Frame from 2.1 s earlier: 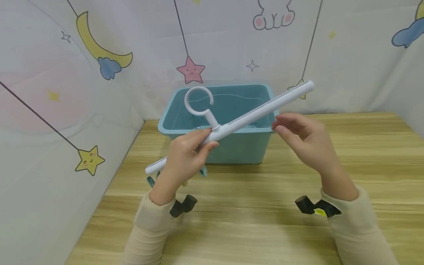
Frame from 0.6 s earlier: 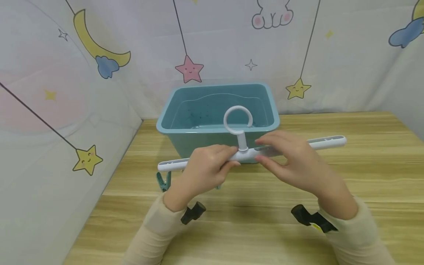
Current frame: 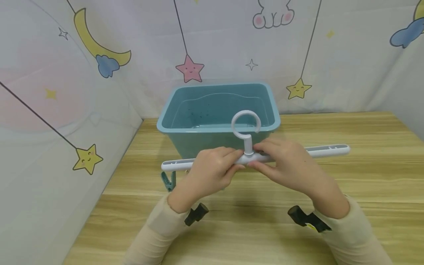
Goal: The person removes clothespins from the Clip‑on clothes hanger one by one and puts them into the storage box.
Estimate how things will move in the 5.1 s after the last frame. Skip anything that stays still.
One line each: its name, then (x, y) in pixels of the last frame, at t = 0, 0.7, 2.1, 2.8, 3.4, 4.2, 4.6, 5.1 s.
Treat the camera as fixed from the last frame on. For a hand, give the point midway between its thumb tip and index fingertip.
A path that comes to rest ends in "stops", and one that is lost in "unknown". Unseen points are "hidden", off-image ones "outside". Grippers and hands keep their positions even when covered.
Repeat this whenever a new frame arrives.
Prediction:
white clip-on clothes hanger: (249, 158) (250, 160) (301, 134) (311, 131) (312, 131) (309, 132) stops
dark teal clothespin: (169, 181) (171, 182) (206, 144) (212, 137) (215, 139) (214, 143) stops
pale orange clothespin: hidden hidden (233, 146) (242, 143) (242, 143) (241, 145) stops
light mint clothespin: hidden hidden (259, 151) (267, 147) (269, 147) (268, 149) stops
left hand: (240, 160) (241, 161) (195, 121) (202, 124) (212, 130) (217, 137) stops
right hand: (246, 159) (247, 163) (297, 139) (306, 136) (305, 135) (303, 136) (303, 137) (299, 137)

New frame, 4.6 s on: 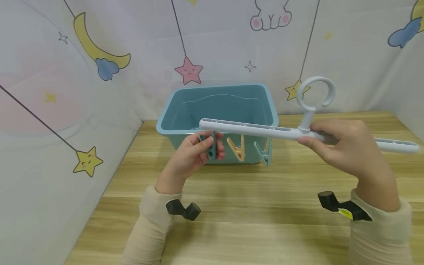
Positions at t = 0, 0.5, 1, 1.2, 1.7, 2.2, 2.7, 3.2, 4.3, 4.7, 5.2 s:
white clip-on clothes hanger: (304, 134) (303, 134) (302, 135) (303, 135) (303, 137) (302, 137) (303, 137) (302, 138) (296, 138) (298, 138) (307, 132)
dark teal clothespin: (211, 148) (209, 147) (209, 146) (209, 146) (207, 146) (206, 145) (204, 144) (203, 145) (198, 139) (198, 138) (193, 132)
pale orange clothespin: (237, 149) (236, 149) (235, 149) (235, 149) (235, 151) (235, 150) (236, 149) (235, 150) (231, 149) (233, 148) (240, 140)
left hand: (214, 140) (212, 140) (211, 137) (211, 137) (210, 137) (211, 135) (212, 135) (212, 137) (205, 133) (207, 132) (202, 125)
right hand: (299, 139) (295, 138) (299, 141) (299, 143) (300, 144) (299, 146) (300, 146) (298, 147) (295, 148) (295, 146) (302, 140)

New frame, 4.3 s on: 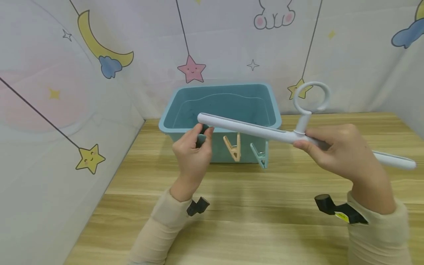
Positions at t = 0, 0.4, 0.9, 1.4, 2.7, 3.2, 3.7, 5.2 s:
white clip-on clothes hanger: (299, 137) (301, 137) (310, 132) stops
dark teal clothespin: (201, 138) (201, 136) (196, 130) (191, 112) (204, 121) hidden hidden hidden
pale orange clothespin: (233, 148) (236, 147) (242, 138) stops
light mint clothespin: (260, 155) (261, 153) (268, 146) (270, 146) (269, 149) (269, 149) stops
left hand: (207, 131) (210, 130) (205, 124) (198, 110) (207, 114) (206, 114) (204, 112) (232, 132)
right hand: (297, 148) (298, 145) (305, 139) stops

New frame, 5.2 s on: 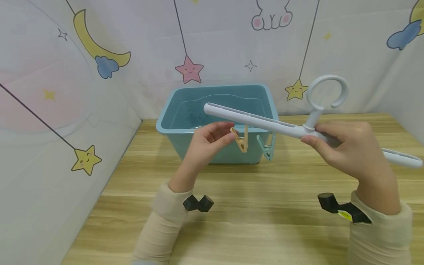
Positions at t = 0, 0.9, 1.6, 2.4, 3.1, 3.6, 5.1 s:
white clip-on clothes hanger: (309, 132) (303, 134) (299, 135) (299, 136) (297, 136) (297, 136) (292, 137)
pale orange clothespin: (241, 140) (236, 143) (235, 145) (231, 145) (228, 144) (224, 139) (225, 140)
light mint clothespin: (266, 146) (261, 149) (259, 151) (258, 151) (257, 151) stops
left hand: (230, 132) (238, 135) (238, 140) (235, 139) (236, 138) (235, 136) (229, 133)
right hand: (303, 139) (297, 142) (294, 141) (293, 144) (294, 145) (293, 145) (289, 146)

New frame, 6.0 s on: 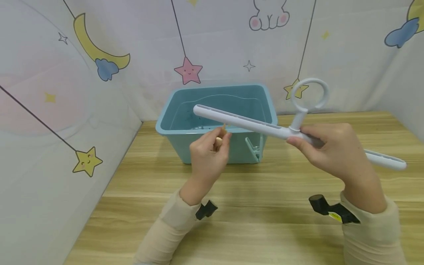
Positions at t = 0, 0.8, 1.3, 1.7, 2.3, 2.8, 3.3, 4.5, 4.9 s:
white clip-on clothes hanger: (294, 134) (304, 130) stops
pale orange clothespin: (220, 138) (206, 127) (198, 117) (197, 113) (201, 114) (203, 119) hidden hidden (216, 123)
light mint clothespin: (254, 149) (261, 145) stops
left hand: (225, 135) (211, 124) (205, 115) (205, 109) (209, 114) (209, 118) (210, 117) (219, 124) (231, 131)
right hand: (289, 140) (299, 139) stops

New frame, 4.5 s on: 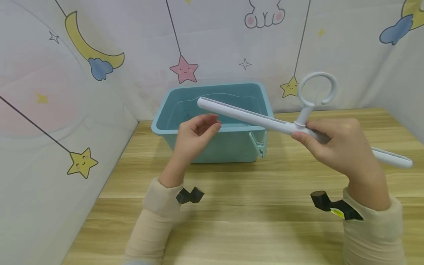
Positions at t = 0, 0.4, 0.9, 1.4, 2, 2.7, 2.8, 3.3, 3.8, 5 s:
white clip-on clothes hanger: (299, 129) (299, 129) (300, 128) (299, 129) (297, 130) (294, 131) (294, 131) (292, 131) (292, 132) (289, 133)
light mint clothespin: (258, 144) (258, 143) (259, 143) (259, 144) (257, 143) (254, 144) (255, 144) (253, 145) (252, 146) (246, 146)
left hand: (215, 123) (228, 130) (240, 134) (249, 135) (257, 138) (259, 140) (259, 141) (259, 143) (258, 141) (254, 140)
right hand: (296, 138) (297, 138) (296, 138) (295, 138) (292, 138) (289, 138) (289, 138) (288, 139) (287, 139) (285, 141)

